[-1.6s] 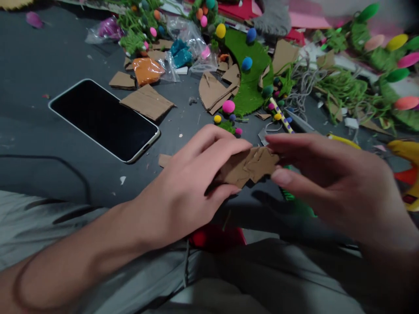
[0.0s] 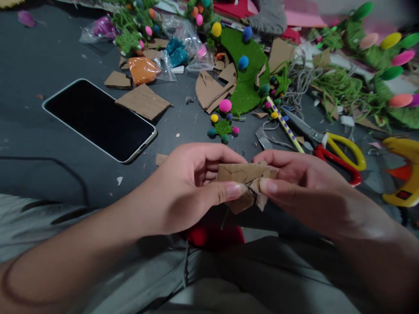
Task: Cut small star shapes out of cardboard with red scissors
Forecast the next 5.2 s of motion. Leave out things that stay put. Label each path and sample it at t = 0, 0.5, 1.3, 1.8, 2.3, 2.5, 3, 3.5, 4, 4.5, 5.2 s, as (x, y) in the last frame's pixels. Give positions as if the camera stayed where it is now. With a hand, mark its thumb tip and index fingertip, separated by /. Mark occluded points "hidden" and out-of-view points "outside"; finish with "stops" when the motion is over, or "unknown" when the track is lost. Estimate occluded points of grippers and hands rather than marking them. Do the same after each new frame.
red and yellow scissors: (325, 148) (325, 148) (325, 148) (325, 148) (325, 148) (325, 148) (334, 152) outside (341, 172) (320, 170) (316, 167)
small cardboard star: (263, 183) (262, 189) (305, 145) (286, 155) (249, 159) (232, 149) (237, 144) (219, 50) (229, 38) (232, 60) (232, 62)
jagged cardboard offcut: (235, 182) (234, 186) (226, 163) (219, 160) (217, 163) stops
left hand: (245, 188)/(252, 180) (242, 191)/(250, 185) (243, 172)/(246, 154) (222, 170)/(234, 157) (251, 165)/(247, 158) (241, 149)/(235, 140) (240, 153)/(228, 125) (220, 55)/(202, 35) (228, 55)/(208, 38) (229, 73)/(218, 57) (231, 69)/(221, 57)
right hand: (257, 190)/(253, 177) (256, 194)/(251, 183) (306, 143)/(298, 134) (282, 156)/(285, 142) (255, 164)/(252, 160) (322, 140)/(319, 136) (332, 165)/(333, 159) (339, 144)/(363, 137) (276, 180)/(295, 188) (267, 183)/(288, 191) (267, 178)/(295, 188)

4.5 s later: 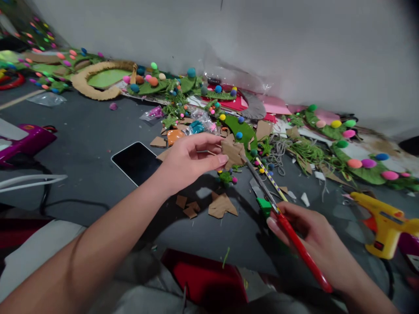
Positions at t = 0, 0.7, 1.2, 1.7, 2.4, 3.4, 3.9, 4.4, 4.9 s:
small cardboard star: (232, 152) (232, 153) (233, 154) (230, 157) (215, 145) (229, 159) stops
left hand: (231, 160)/(225, 147) (232, 159)/(227, 146) (235, 160)/(228, 148) (234, 156)/(230, 150) (223, 145)/(217, 142) (228, 160)/(226, 151) (230, 161)/(230, 154) (229, 160)/(229, 153) (226, 163)/(228, 156)
right hand: (259, 225)/(277, 234) (259, 221)/(282, 231) (269, 223)/(283, 232) (267, 223)/(280, 232) (267, 220)/(280, 232) (268, 227)/(288, 235) (265, 226)/(282, 231) (276, 222)/(286, 234) (268, 224)/(286, 234)

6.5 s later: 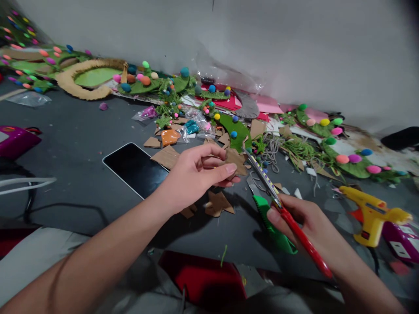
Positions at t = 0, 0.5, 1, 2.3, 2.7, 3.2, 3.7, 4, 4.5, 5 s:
red and yellow scissors: (282, 209) (283, 210) (287, 213) (285, 217) (285, 218) (282, 219) (279, 218) (287, 214) (286, 218) (285, 220)
small cardboard star: (235, 162) (235, 164) (231, 157) (229, 159) (230, 159) (230, 160) (230, 158) (221, 151) (226, 159) (229, 164)
left hand: (246, 168)/(226, 164) (243, 169)/(228, 165) (235, 161)/(228, 150) (232, 163)/(226, 151) (231, 164)/(226, 152) (231, 165)/(225, 153) (229, 162)/(224, 151) (222, 154)/(225, 141) (228, 161)/(221, 151) (230, 165)/(229, 153)
right hand: (260, 210)/(283, 225) (258, 211)/(287, 228) (265, 216)/(289, 227) (261, 218)/(288, 231) (261, 222)/(289, 233) (271, 222)/(286, 234) (266, 219)/(282, 232) (270, 215)/(291, 227) (265, 221)/(286, 229) (265, 223)/(288, 233)

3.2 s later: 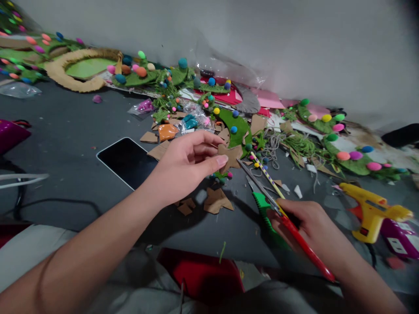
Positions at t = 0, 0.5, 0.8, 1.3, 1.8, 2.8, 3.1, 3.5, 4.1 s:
small cardboard star: (230, 155) (229, 154) (220, 146) (225, 154) (229, 159) stops
left hand: (231, 161)/(225, 148) (228, 158)/(223, 146) (222, 149)/(224, 135) (227, 156)/(220, 146) (230, 160)/(229, 148) (228, 162)/(231, 151) stops
right hand: (271, 219)/(286, 231) (265, 216)/(282, 229) (269, 212)/(291, 224) (265, 217)/(285, 226) (264, 220)/(287, 230) (271, 217)/(281, 228) (271, 218)/(282, 231) (278, 219)/(283, 228) (278, 222)/(285, 233)

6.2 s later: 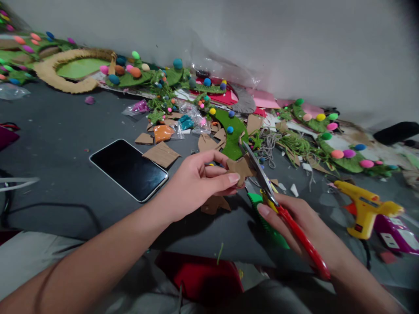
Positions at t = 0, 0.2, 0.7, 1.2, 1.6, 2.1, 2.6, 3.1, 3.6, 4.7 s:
red and yellow scissors: (278, 208) (278, 208) (283, 206) (286, 207) (283, 208) (282, 208) (285, 208) (283, 210) (284, 211) (286, 213)
small cardboard star: (241, 169) (241, 170) (241, 168) (232, 159) (233, 161) (233, 164) (230, 159) (228, 160) (229, 160) (226, 157)
left hand: (251, 177)/(231, 170) (251, 177)/(230, 170) (249, 176)/(230, 169) (236, 167)/(228, 155) (238, 171)/(232, 158) (242, 175)/(230, 161) (235, 164)/(232, 149) (233, 166)/(227, 153) (233, 165)/(227, 152) (229, 163)/(225, 150)
right hand: (255, 207)/(274, 224) (254, 206)/(275, 223) (256, 203)/(284, 222) (264, 208)/(284, 221) (259, 209)/(280, 223) (257, 209)/(287, 224) (260, 210)/(286, 222) (258, 211)/(282, 224) (260, 213)/(288, 223) (262, 218)/(289, 229)

